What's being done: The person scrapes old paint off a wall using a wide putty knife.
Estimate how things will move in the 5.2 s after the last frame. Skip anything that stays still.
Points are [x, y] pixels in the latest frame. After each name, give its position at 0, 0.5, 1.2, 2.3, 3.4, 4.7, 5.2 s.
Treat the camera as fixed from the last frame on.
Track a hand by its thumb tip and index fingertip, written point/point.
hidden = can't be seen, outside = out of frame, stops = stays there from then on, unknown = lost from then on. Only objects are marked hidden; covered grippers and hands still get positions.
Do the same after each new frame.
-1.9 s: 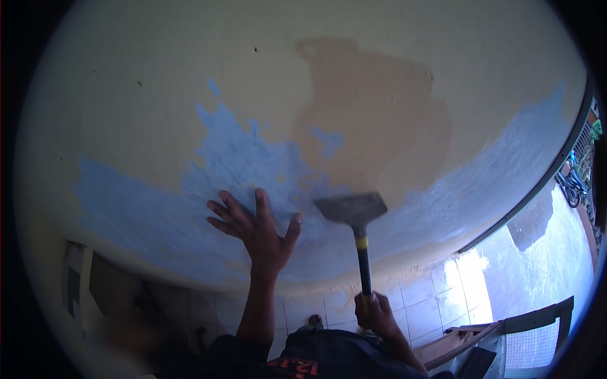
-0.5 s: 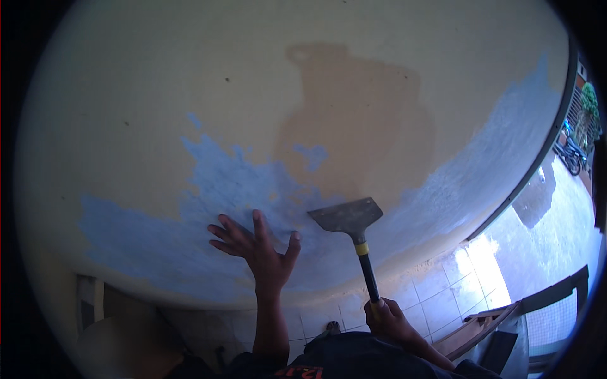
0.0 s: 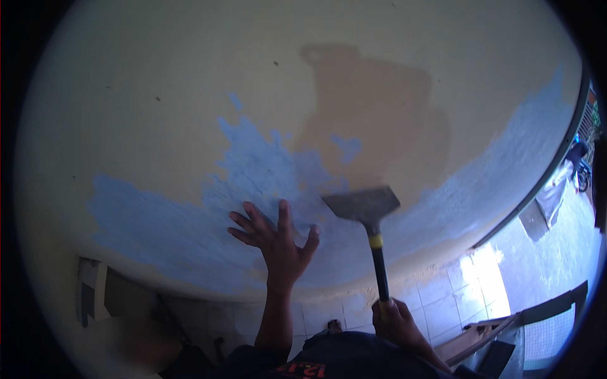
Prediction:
wide metal scraper with black and yellow handle: [376, 241] [390, 227] [389, 230] [381, 260] [376, 255] [386, 259] [399, 248]
right hand: [389, 300]/[381, 319] [415, 291]/[401, 305] [419, 305]/[415, 272] [402, 313]/[399, 288] [387, 318]/[386, 292] [394, 318]/[392, 292] [399, 314]/[392, 288]

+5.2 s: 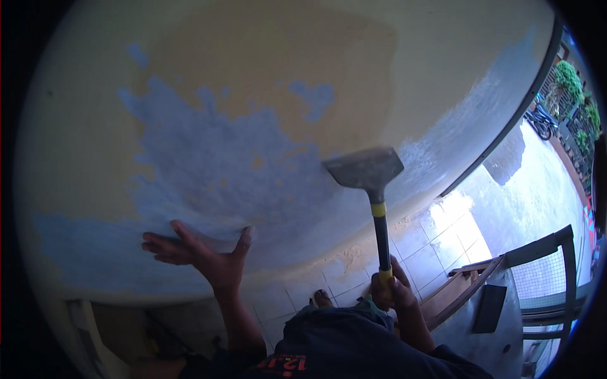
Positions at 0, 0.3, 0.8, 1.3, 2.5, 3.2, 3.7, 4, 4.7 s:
wide metal scraper with black and yellow handle: [378, 209] [380, 220] [381, 212] [384, 213] [367, 208] [353, 209] [361, 220] [355, 226] [346, 231]
left hand: [250, 229]/[170, 221] [246, 232]/[164, 227] [238, 231]/[153, 230] [238, 230]/[154, 227] [230, 231]/[146, 232] unknown
right hand: [394, 278]/[379, 253] [401, 273]/[389, 257] [411, 263]/[393, 246] [414, 262]/[398, 246] [408, 262]/[390, 245] [401, 263]/[382, 247] [398, 269]/[380, 253] [391, 275]/[371, 258] [382, 280]/[363, 262]

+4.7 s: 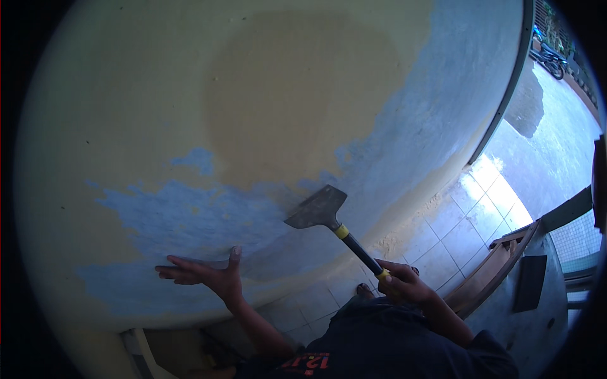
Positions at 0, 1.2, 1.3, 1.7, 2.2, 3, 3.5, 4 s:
wide metal scraper with black and yellow handle: [341, 231] [303, 230] [329, 240] [325, 245] [334, 222] [358, 215] [331, 219] [360, 217]
left hand: [238, 247]/[167, 258] [254, 248]/[175, 251] [257, 243]/[178, 244] unknown
right hand: [384, 277]/[366, 260] [365, 283]/[345, 264] [372, 285]/[354, 269] [369, 288]/[352, 271] [382, 274]/[363, 258] [402, 263]/[383, 247] [389, 270]/[369, 252] [403, 263]/[385, 248]

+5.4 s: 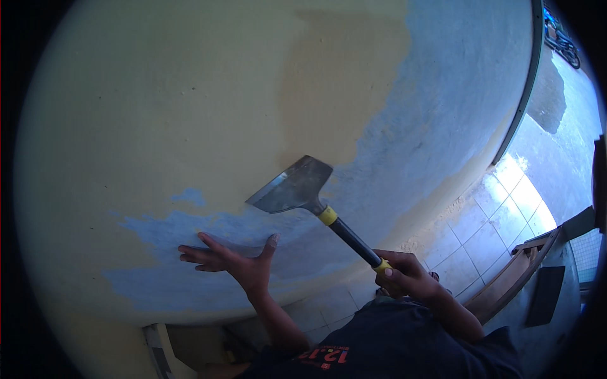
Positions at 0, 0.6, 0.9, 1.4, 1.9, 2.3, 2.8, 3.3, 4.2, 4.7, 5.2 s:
wide metal scraper with black and yellow handle: [328, 216] [344, 224] [352, 228] [308, 224] [360, 214] [378, 215] [392, 211] [388, 214] [389, 214] [377, 203] [389, 201]
right hand: [389, 273]/[373, 255] [397, 278]/[380, 263] [398, 280]/[383, 267] [374, 280]/[359, 265] [411, 263]/[393, 255] [423, 257]/[408, 246] [434, 253]/[421, 245] [428, 257]/[413, 248] [424, 259]/[410, 248] [423, 254]/[409, 242] [427, 251]/[413, 242]

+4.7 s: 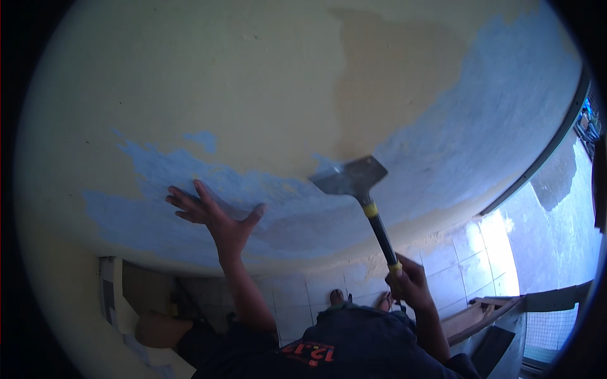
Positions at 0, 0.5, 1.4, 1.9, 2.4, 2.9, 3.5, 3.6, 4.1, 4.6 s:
wide metal scraper with black and yellow handle: [371, 210] [384, 212] [351, 181] [360, 188] [350, 207] [344, 178] [358, 194] [347, 177] [358, 212] [341, 188]
right hand: [397, 273]/[387, 257] [402, 272]/[391, 259] [377, 268]/[361, 258] [382, 263]/[365, 251] [369, 274]/[357, 262] [364, 266]/[349, 253] [370, 277]/[356, 263] [364, 271]/[349, 256] [363, 285]/[353, 272] [348, 276]/[337, 259]

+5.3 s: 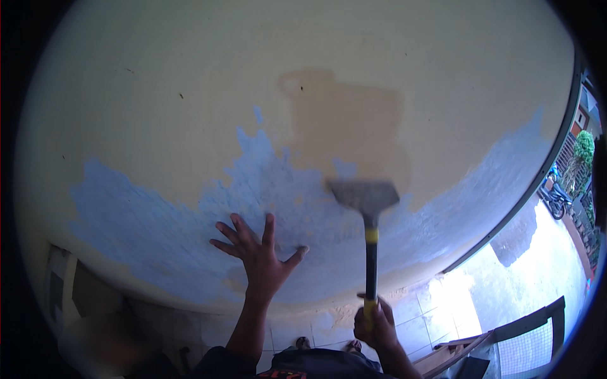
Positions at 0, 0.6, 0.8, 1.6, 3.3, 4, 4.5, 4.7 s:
wide metal scraper with black and yellow handle: [371, 235] [369, 242] [365, 216] [361, 244] [361, 218] [363, 259] [348, 264] [341, 266]
right hand: [378, 305]/[359, 295] [376, 308]/[355, 298] [371, 303]/[350, 292] [366, 311]/[346, 300] [369, 302]/[348, 290] [364, 318]/[346, 306] [351, 322]/[325, 320] [343, 325]/[320, 330]

